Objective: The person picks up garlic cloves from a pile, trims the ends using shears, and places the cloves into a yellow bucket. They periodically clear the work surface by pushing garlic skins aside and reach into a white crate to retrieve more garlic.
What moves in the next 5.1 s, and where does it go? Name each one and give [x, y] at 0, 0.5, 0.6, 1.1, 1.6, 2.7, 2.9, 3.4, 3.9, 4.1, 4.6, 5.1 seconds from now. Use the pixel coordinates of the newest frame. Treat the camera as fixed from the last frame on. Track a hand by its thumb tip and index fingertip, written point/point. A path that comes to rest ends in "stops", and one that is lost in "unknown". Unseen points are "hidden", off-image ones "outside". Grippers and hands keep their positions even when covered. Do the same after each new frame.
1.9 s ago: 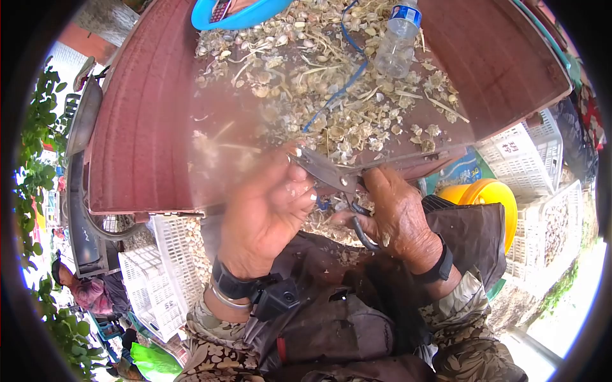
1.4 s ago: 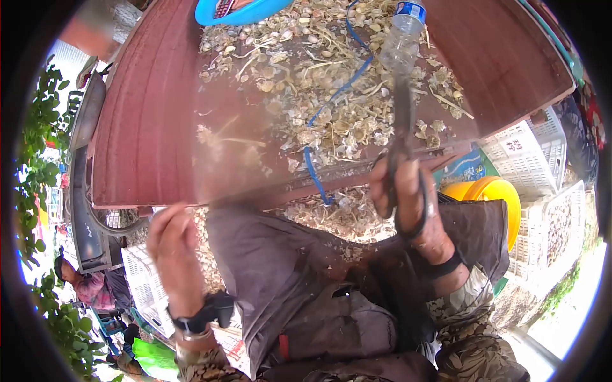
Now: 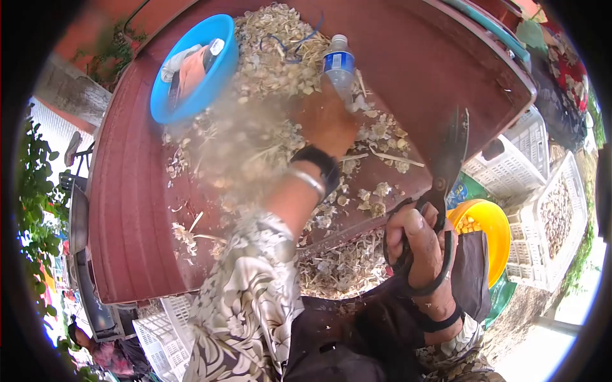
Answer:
black metal shears: [438, 196] [427, 200] [421, 198] [386, 189] [389, 189] [380, 198] [378, 205] [368, 213] [347, 221] [353, 217] [342, 220] [292, 271]
clear plastic water bottle with blue label: [338, 74] [178, 166] [158, 178] [189, 66] [178, 92] stops
pile of garlic and dry skins: [277, 153] [277, 153] [277, 153] [277, 153] [304, 160] [281, 188] [271, 194] [276, 190] stops
left hand: [366, 127]/[350, 96] [192, 190]/[182, 177] [175, 198]/[167, 189] [164, 87]/[154, 74] [284, 174]/[289, 154] [238, 180]/[246, 164] [182, 205]/[188, 192] [237, 196]/[239, 187] [222, 183]/[223, 177] [229, 170]/[230, 166] [253, 160]/[251, 154] [235, 254]/[233, 233]
right hand: [404, 213]/[397, 224] [401, 208]/[394, 234] [395, 209]/[388, 236] [359, 206]/[362, 222] [359, 208]/[366, 219] [348, 227]/[359, 231] [349, 228]/[357, 229] [342, 237]/[354, 240] [326, 246]/[341, 245] [331, 243]/[345, 243] [324, 249]/[348, 237] [290, 296]/[313, 272]

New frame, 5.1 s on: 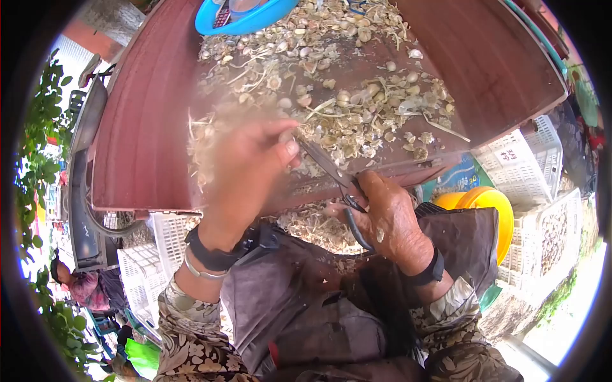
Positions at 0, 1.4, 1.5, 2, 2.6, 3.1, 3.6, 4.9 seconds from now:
black metal shears: [341, 184] [392, 147] [383, 152] [337, 195] [370, 168] [373, 153] [343, 166] [399, 141]
garlic clove: hidden [287, 91] [284, 88] [288, 154] hidden hidden hidden hidden
left hand: [295, 145]/[295, 125] [292, 93]/[294, 87] [285, 96]/[288, 89] [293, 162]/[283, 144] [195, 217]/[196, 207] [227, 112]/[230, 105] [254, 121]/[256, 109] [296, 99]/[298, 94]
right hand: [334, 212]/[362, 190] [380, 159]/[376, 183] [366, 170]/[375, 187] [321, 224]/[354, 208] [355, 185]/[361, 200] [356, 176]/[360, 189] [332, 194]/[356, 170] [395, 149]/[385, 186]

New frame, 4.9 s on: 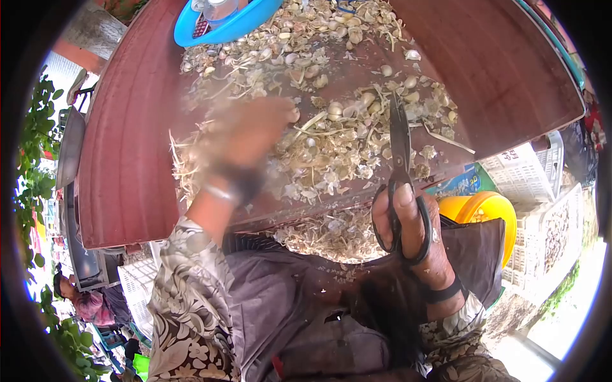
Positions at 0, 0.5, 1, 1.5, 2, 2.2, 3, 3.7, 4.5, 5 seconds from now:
black metal shears: [401, 172] [407, 170] [367, 201] [325, 234] [353, 213] [357, 211] [361, 201] [322, 226] [380, 194] [389, 182]
garlic clove: hidden [324, 167] [314, 216] [265, 219] [151, 267] hidden hidden hidden hidden hidden
left hand: [282, 115]/[284, 109] [337, 172]/[345, 163] [306, 220]/[315, 199] [271, 235]/[279, 213] [153, 274]/[153, 264] [156, 292]/[155, 291] [261, 153]/[258, 148] [266, 222]/[265, 206] [180, 248]/[182, 233] [265, 144]/[264, 135]
right hand: [396, 186]/[384, 221] [379, 191]/[378, 211] [337, 239]/[348, 235] [322, 267]/[354, 230] [332, 244]/[345, 241] [336, 243]/[351, 239] [340, 235]/[357, 229] [322, 255]/[351, 222] [363, 211]/[363, 217] [362, 211]/[379, 215]

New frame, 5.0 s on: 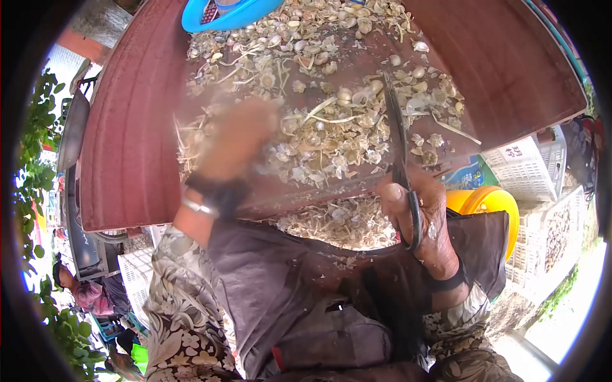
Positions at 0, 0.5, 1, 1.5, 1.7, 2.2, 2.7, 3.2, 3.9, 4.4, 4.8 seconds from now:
black metal shears: [401, 162] [345, 199] [408, 177] [555, 254] [563, 242] [384, 247] [313, 301] [268, 304] [257, 279] [268, 297] [274, 302]
garlic clove: hidden hidden hidden hidden hidden [326, 266] [278, 306] [264, 294] [244, 292] [217, 274] [223, 278]
left hand: [273, 126]/[273, 117] [272, 156]/[279, 145] [369, 221]/[376, 205] [340, 101]/[359, 92] [337, 91]/[339, 85] [310, 268]/[319, 250] [266, 297]/[272, 292] [259, 293]/[262, 287] [238, 287]/[246, 270] [208, 278]/[210, 262] [217, 281]/[219, 266]
right hand: [374, 190]/[389, 197] [336, 233]/[368, 207] [382, 204]/[373, 216] [548, 249]/[549, 247] [541, 246]/[541, 236] [330, 272]/[335, 259] [275, 316]/[284, 306] [258, 307]/[275, 301] [244, 301]/[261, 294] [268, 320]/[290, 305] [272, 322]/[292, 310]

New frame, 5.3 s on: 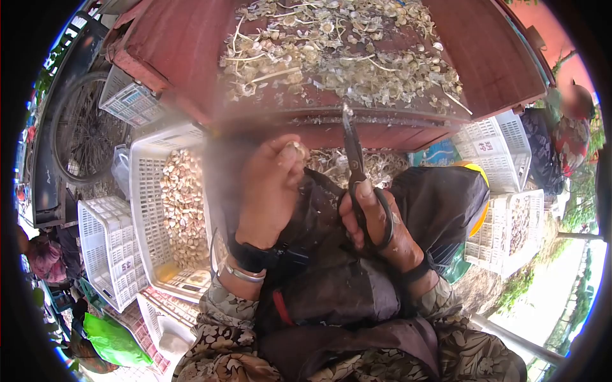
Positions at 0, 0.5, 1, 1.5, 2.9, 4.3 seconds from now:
black metal shears: [358, 177] [417, 144] [425, 55] [416, 89] [427, 86] [427, 86]
left hand: [291, 152]/[295, 140] [151, 199]/[146, 191] [309, 44]/[316, 40] [329, 47]/[329, 40] [325, 48]/[325, 45] [311, 55]/[315, 53]
right hand: [362, 181]/[348, 217] [424, 147]/[389, 175] [434, 56]/[406, 82] [412, 92]/[410, 111] [433, 85]/[411, 112] [432, 83]/[415, 113]

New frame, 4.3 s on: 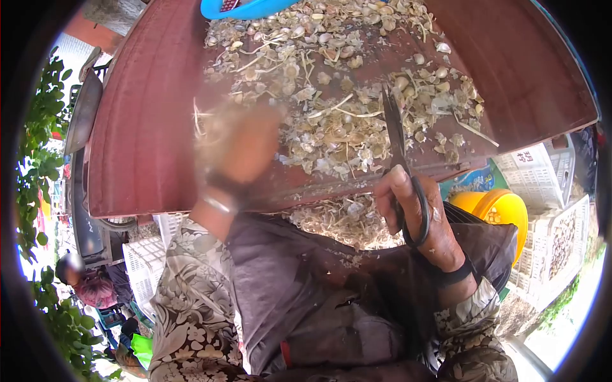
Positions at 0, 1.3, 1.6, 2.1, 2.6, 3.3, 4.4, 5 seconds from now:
black metal shears: [400, 162] [330, 228] [355, 203] [356, 185] [366, 175] [373, 210] [358, 212] [370, 183]
garlic clove: hidden hidden hidden hidden [291, 160] [315, 187] hidden hidden
left hand: [270, 125]/[275, 119] [269, 205]/[267, 184] [165, 251]/[159, 235] [228, 121]/[225, 111] [293, 164]/[299, 146] [314, 191]/[315, 171] [183, 269]/[182, 264] [236, 112]/[234, 105]
right hand: [400, 165]/[384, 205] [317, 249]/[342, 234] [333, 225]/[357, 233] [339, 211]/[360, 222] [355, 189]/[338, 206] [358, 234]/[386, 211] [348, 226]/[353, 245] [354, 204]/[366, 223]

